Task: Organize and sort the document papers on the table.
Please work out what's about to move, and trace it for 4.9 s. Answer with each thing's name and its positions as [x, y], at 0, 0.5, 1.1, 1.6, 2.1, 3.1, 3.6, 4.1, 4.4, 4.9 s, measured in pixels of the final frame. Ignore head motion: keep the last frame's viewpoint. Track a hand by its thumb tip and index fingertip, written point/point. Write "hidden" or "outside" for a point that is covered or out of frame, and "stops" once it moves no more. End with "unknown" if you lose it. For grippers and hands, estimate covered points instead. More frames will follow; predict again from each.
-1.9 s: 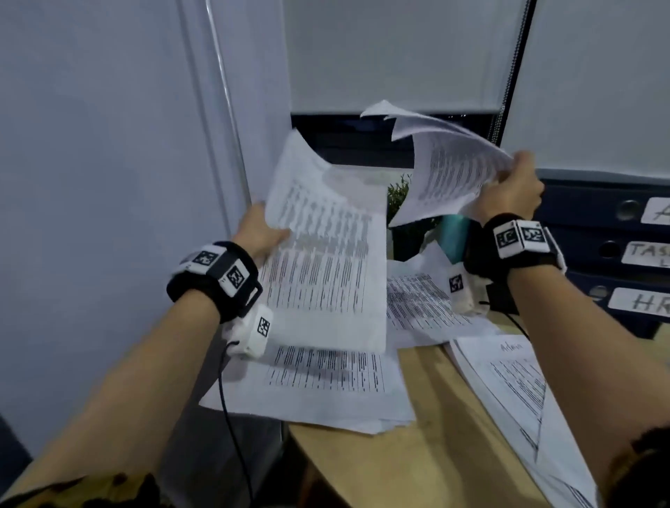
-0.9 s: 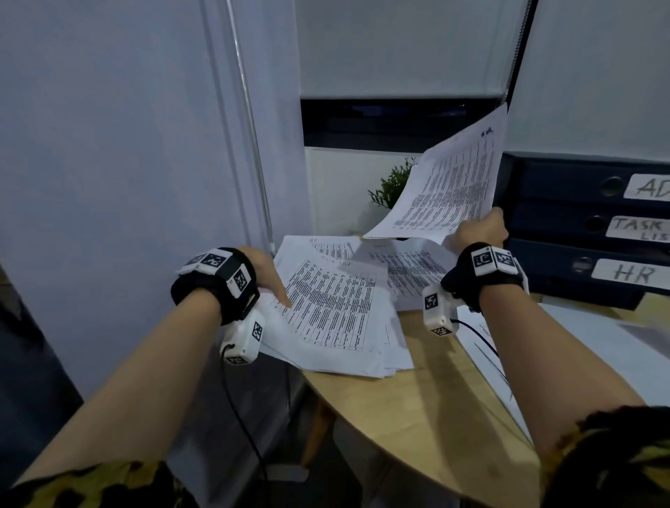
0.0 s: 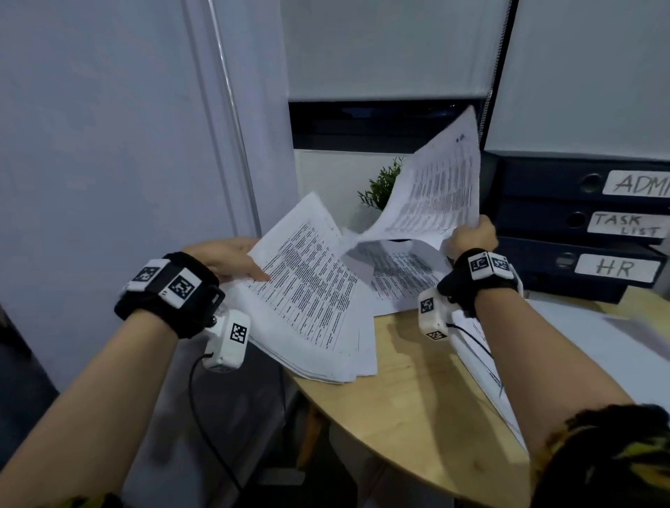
Task List paper stack: [307, 291] [307, 280] [271, 151] [298, 141] [314, 171] [335, 285] stops
HR paper stack: [431, 191] [407, 232] [363, 233] [313, 275] [280, 259] stops
Admin paper stack: [597, 351] [597, 351] [597, 351] [597, 351] [597, 351] [597, 351] [597, 351] [631, 425] [644, 361] [551, 281]
left hand: [268, 285]/[283, 271] [266, 285]/[267, 281] [228, 165]/[226, 147] [249, 173]/[238, 160] [273, 200]/[261, 198] [428, 216]/[406, 220] [513, 305]/[497, 302] [515, 319]/[524, 320] [536, 283]/[518, 295] [442, 205]/[464, 205]
right hand: [468, 230]/[469, 226] [415, 277]/[411, 278] [395, 258]/[394, 258] [365, 260]/[365, 262] [396, 176]/[367, 218] [492, 260]/[512, 261] outside [640, 365]/[666, 372] outside [642, 277]/[632, 289]

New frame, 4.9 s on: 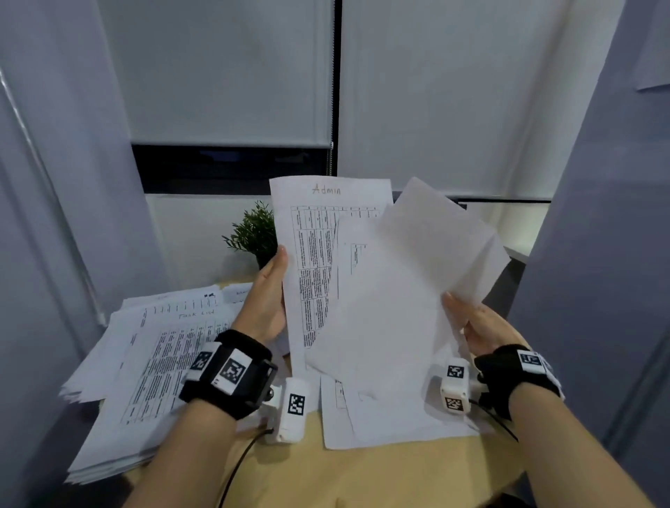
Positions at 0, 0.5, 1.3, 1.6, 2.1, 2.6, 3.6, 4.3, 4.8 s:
Admin paper stack: [372, 309] [322, 281] [309, 275] [296, 250] [282, 246] [291, 249] [323, 227] [368, 248] [376, 254]
left hand: [285, 250]/[308, 247] [287, 256]/[295, 256] [288, 249]/[283, 248] [235, 242]/[247, 250] [207, 238]/[221, 251] [240, 214]/[231, 211] [298, 219]/[289, 215] [356, 257]/[338, 226] [366, 279]/[353, 256]
right hand: [440, 289]/[439, 298] [473, 253]/[476, 249] [313, 260]/[310, 243] [364, 285]/[389, 290] [393, 231]/[414, 231] [368, 319]/[382, 317] [365, 224]/[412, 204] [400, 239]/[399, 226] [390, 256]/[390, 244]

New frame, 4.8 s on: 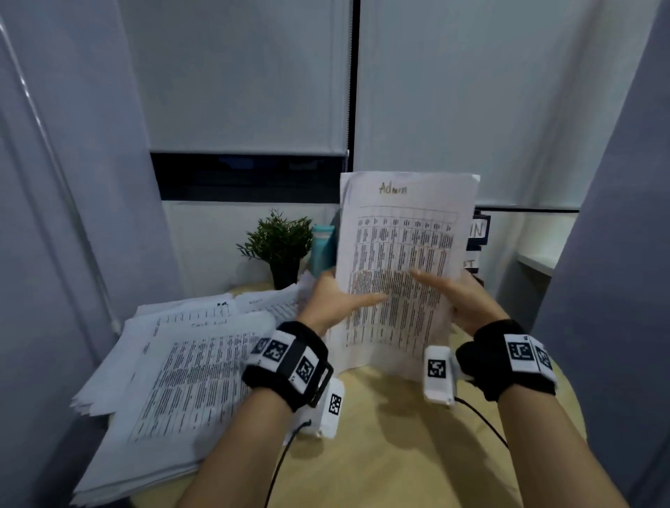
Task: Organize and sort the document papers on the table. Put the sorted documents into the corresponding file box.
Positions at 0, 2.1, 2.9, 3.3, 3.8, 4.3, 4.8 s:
Admin paper stack: [398, 274] [204, 288] [300, 246] [366, 251] [395, 259] [394, 278] [328, 195]
loose printed sheets: [277, 304] [271, 301] [213, 121] [337, 100] hidden hidden hidden
navy ADMIN file drawer: [478, 228] [478, 228] [478, 228] [478, 228] [478, 228] [478, 228] [424, 233]
left hand: [383, 296]/[370, 271] [216, 321]/[223, 323] [282, 240]/[255, 254] [351, 237]/[312, 218] [370, 244]/[353, 233] [361, 290]/[353, 273] [294, 213]/[291, 207]
right hand: [410, 272]/[409, 258] [314, 306]/[318, 301] [361, 214]/[341, 215] [399, 222]/[404, 196] [420, 248]/[419, 234] [460, 199]/[442, 201] [438, 238]/[423, 214]

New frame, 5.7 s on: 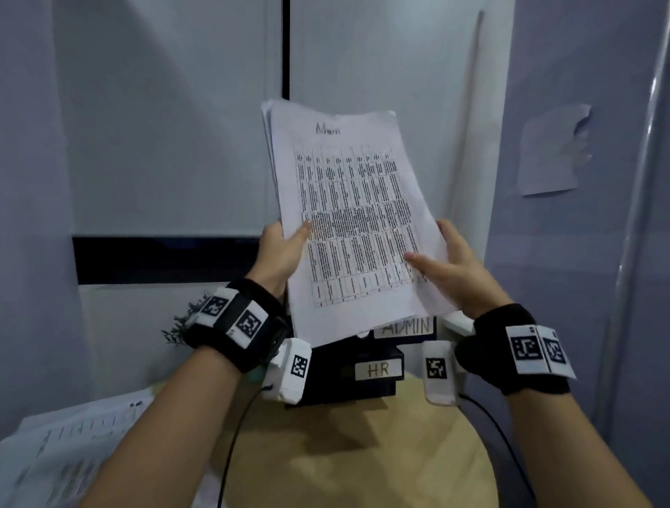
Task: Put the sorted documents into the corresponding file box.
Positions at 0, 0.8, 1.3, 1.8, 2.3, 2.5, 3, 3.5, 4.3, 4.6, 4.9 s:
Task List paper stack: [73, 487] [73, 487] [73, 487] [73, 487] [73, 487] [73, 487] [73, 487] [73, 487] [84, 504] [105, 370] [110, 409]
Admin paper stack: [354, 222] [370, 283] [338, 312] [338, 312] hidden hidden hidden hidden hidden hidden hidden
navy ADMIN file drawer: [377, 330] [377, 330] [377, 330] [356, 332] [334, 309] [330, 306] [318, 316] stops
navy TASK LIST file drawer: [315, 338] [315, 338] [315, 338] [315, 338] [315, 338] [315, 338] [328, 350] [362, 368] stops
left hand: [311, 221]/[309, 216] [315, 281]/[327, 267] [326, 293]/[310, 313] [331, 322]/[310, 288] [267, 358]/[254, 341] [245, 369]/[236, 357] [221, 386]/[211, 394] [27, 457]/[7, 463] [67, 475]/[60, 461] [95, 357]/[91, 340] [141, 333]/[109, 331]
right hand: [407, 254]/[414, 228] [417, 277]/[405, 277] [403, 300]/[405, 315] [336, 364]/[338, 316] [310, 335]/[323, 300] [304, 331]/[319, 300] [317, 323]/[331, 332] [303, 312]/[319, 315] [180, 475]/[200, 468] [199, 369]/[203, 359] [213, 320]/[219, 305]

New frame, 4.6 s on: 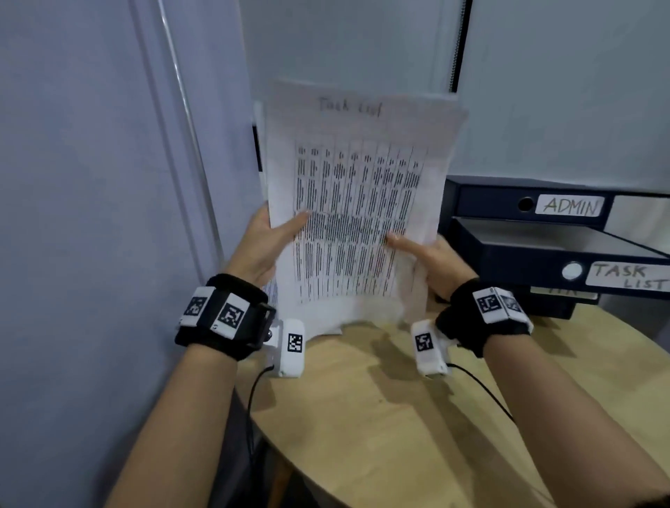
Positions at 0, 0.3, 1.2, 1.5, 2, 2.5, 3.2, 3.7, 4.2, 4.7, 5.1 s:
Task List paper stack: [351, 215] [375, 244] [380, 271] [397, 199] [432, 182] [384, 230] [408, 297] [405, 306] [400, 312] [403, 264] [517, 179]
left hand: [311, 215]/[302, 202] [355, 195]/[317, 195] [346, 200]/[314, 209] [356, 165]/[329, 164] [338, 222]/[329, 223] [313, 229]/[311, 227] [351, 289]/[350, 265] [342, 298]/[351, 271] [335, 317]/[342, 279] [334, 252]/[338, 232] [449, 219]/[445, 214]
right hand: [387, 242]/[384, 237] [412, 194]/[411, 182] [431, 200]/[415, 210] [455, 139]/[453, 129] [496, 178]/[483, 174] [502, 217]/[517, 191] [486, 285]/[466, 282] [542, 294]/[517, 290] [509, 333]/[494, 324] [516, 315]/[501, 312] [551, 232]/[532, 218]

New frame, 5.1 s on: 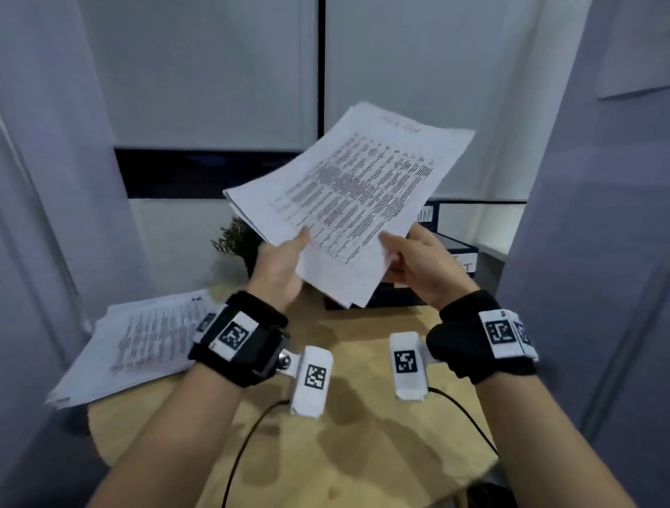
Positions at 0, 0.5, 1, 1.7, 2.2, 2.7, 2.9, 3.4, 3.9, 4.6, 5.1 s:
Task List paper stack: [351, 197] [387, 243] [415, 232] [386, 238] hidden hidden hidden hidden hidden hidden hidden
HR paper stack: [147, 340] [147, 340] [147, 340] [147, 340] [147, 340] [168, 292] [173, 293] [172, 303] [207, 224] [233, 225] [241, 233]
navy TASK LIST file drawer: [461, 262] [461, 262] [461, 262] [410, 258] [383, 243] stops
navy HR file drawer: [399, 285] [399, 285] [399, 285] [399, 285] [399, 285] [386, 272] [390, 278] stops
left hand: [310, 233]/[308, 229] [305, 221]/[324, 236] [367, 239]/[371, 236] [352, 209]/[352, 201] [176, 295]/[151, 297] [137, 336]/[116, 328] [150, 342]/[131, 338] [176, 336]/[177, 316] [207, 228]/[198, 222] [243, 247]/[225, 240] [241, 216]/[231, 210]
right hand: [382, 237]/[371, 227] [454, 249]/[441, 246] [482, 206]/[471, 213] [384, 294]/[393, 252] [339, 271]/[360, 241] [334, 250]/[357, 233] [286, 252]/[294, 243] [240, 326]/[248, 328] [268, 232]/[267, 225] [278, 234]/[275, 227] [283, 214]/[282, 210]

